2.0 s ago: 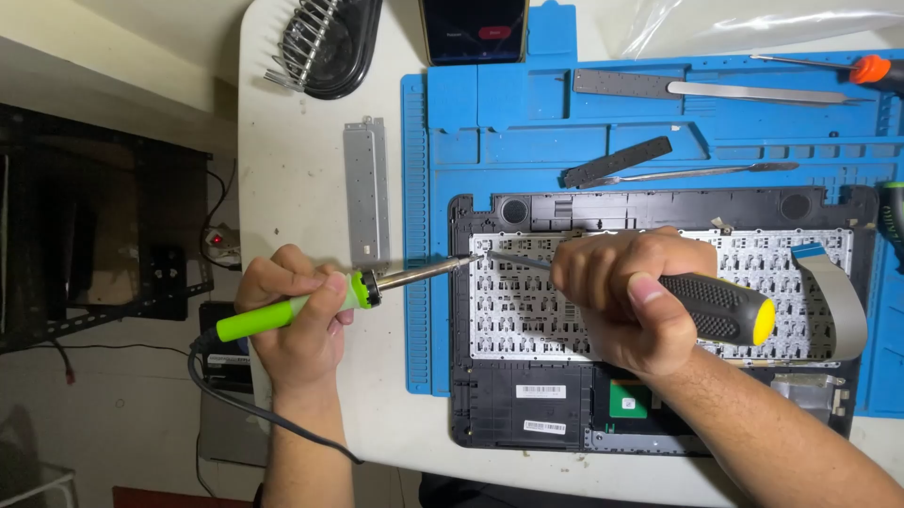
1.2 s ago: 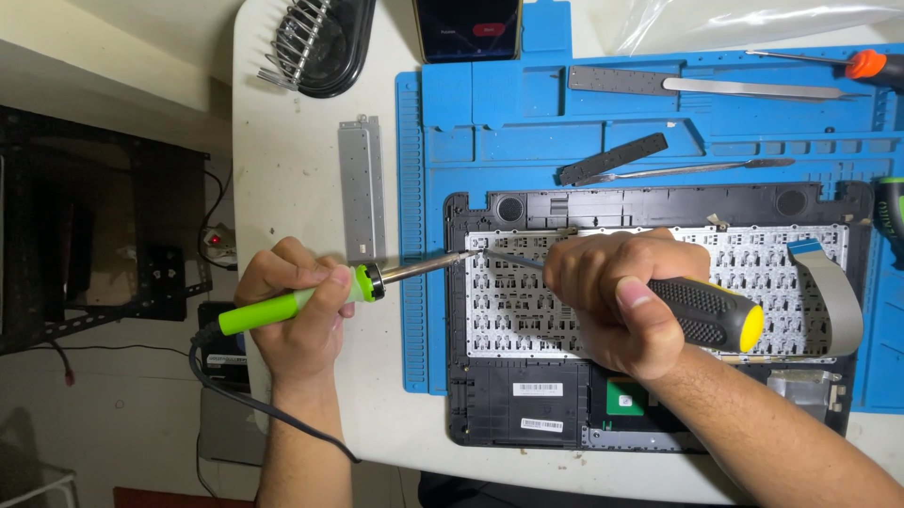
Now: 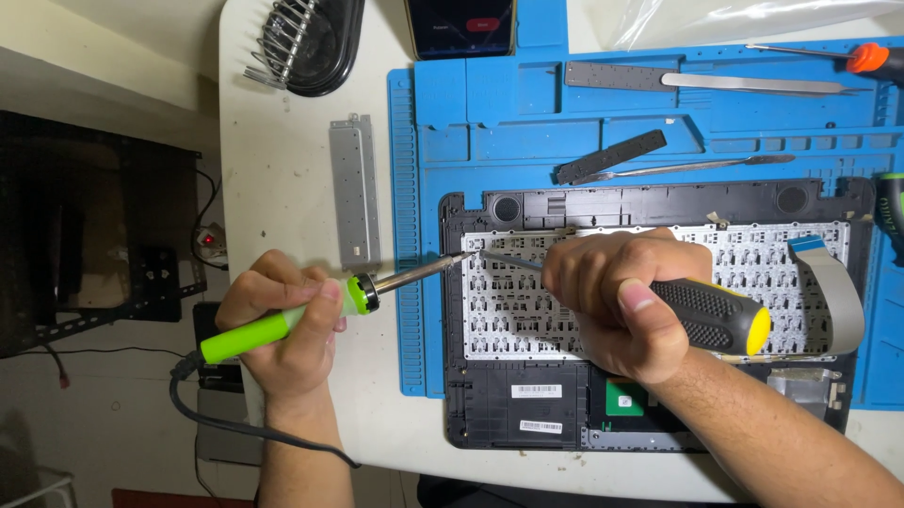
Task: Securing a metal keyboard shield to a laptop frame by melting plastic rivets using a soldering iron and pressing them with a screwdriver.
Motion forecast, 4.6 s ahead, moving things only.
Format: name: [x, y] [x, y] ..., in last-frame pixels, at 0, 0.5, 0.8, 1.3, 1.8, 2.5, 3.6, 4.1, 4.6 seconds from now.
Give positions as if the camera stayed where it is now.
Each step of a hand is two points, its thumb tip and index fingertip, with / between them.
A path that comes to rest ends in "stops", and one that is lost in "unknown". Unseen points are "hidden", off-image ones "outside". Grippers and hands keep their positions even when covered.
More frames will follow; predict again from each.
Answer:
left hand: [335, 282]/[317, 305] [337, 281]/[320, 303] [338, 281]/[315, 301] [341, 283]/[322, 301] [344, 278]/[323, 299] [337, 278]/[315, 299] [329, 269]/[306, 294] stops

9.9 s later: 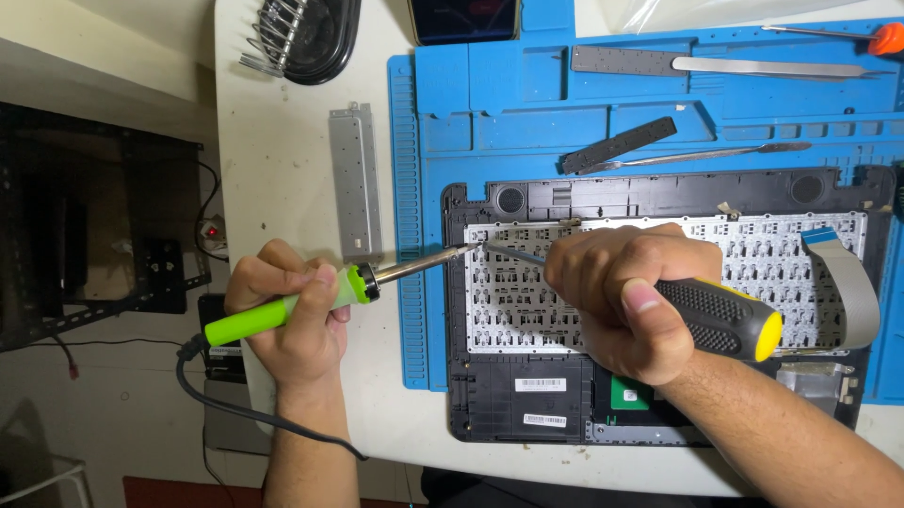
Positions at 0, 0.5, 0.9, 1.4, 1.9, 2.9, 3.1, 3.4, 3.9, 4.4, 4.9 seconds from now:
green soldering iron: [343, 286] [346, 286] [344, 287] [341, 286] [345, 285] [314, 294] stops
left hand: [326, 267]/[304, 296] [325, 270]/[303, 294] [322, 270]/[300, 296] [321, 270]/[295, 297] [323, 270]/[303, 294] [290, 278]/[268, 308] [286, 279]/[262, 308] stops

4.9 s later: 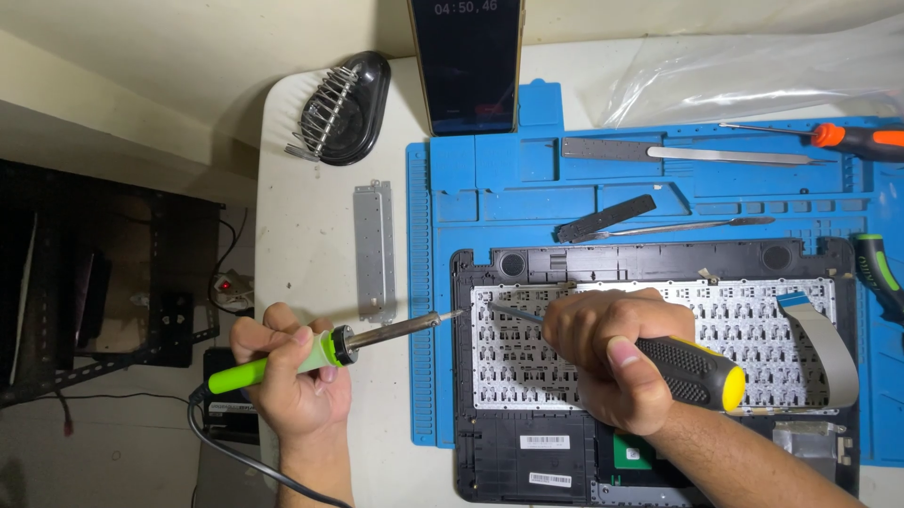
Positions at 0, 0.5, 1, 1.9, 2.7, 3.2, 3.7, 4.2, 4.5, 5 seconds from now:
green soldering iron: [326, 347] [326, 348] [327, 348] [327, 345] [316, 349] [317, 353] [317, 357] [373, 371] stops
black and yellow screwdriver: [629, 357] [626, 361] [621, 364] [633, 342] [772, 258] [676, 238] [659, 347] [703, 406] stops
black plastic strip: [606, 217] [606, 217] [606, 217] [606, 217] [606, 217] [579, 232] [568, 304] [588, 381] stops
left hand: [305, 336]/[282, 363] [304, 334]/[282, 364] [306, 337]/[282, 364] [305, 331]/[276, 362] [291, 334]/[261, 362] [291, 336]/[262, 365] [292, 345]/[267, 368] [356, 351]/[331, 363] stops
right hand: [612, 344]/[611, 372] [610, 348]/[610, 375] [599, 360]/[606, 382] [616, 336]/[627, 363] [734, 276]/[684, 230] [648, 267]/[612, 224] [641, 339]/[597, 319] [614, 402]/[599, 385] [622, 407]/[607, 393] [622, 404]/[604, 388]

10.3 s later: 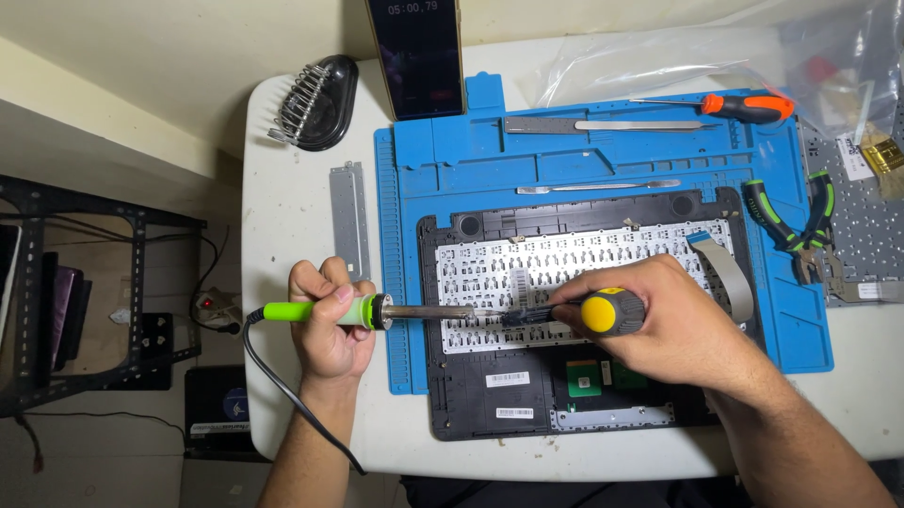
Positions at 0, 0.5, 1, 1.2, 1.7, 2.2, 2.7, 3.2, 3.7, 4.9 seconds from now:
black and yellow screwdriver: [614, 312] [616, 311] [615, 314] [616, 314] [616, 315] [626, 314] [659, 319] [639, 309] [616, 310] [609, 318]
black plastic strip: [537, 316] [538, 315] [538, 317] [538, 317] [537, 319] [541, 324] [570, 338] [550, 328] [538, 317] [535, 326]
right hand: [562, 320]/[549, 307] [565, 320]/[549, 307] [572, 321]/[549, 308] [568, 322]/[549, 309] [566, 325]/[547, 312] [564, 330]/[548, 317] [583, 354]/[580, 341] [570, 340]/[572, 372] [551, 343]/[542, 342] [543, 352]/[536, 358]

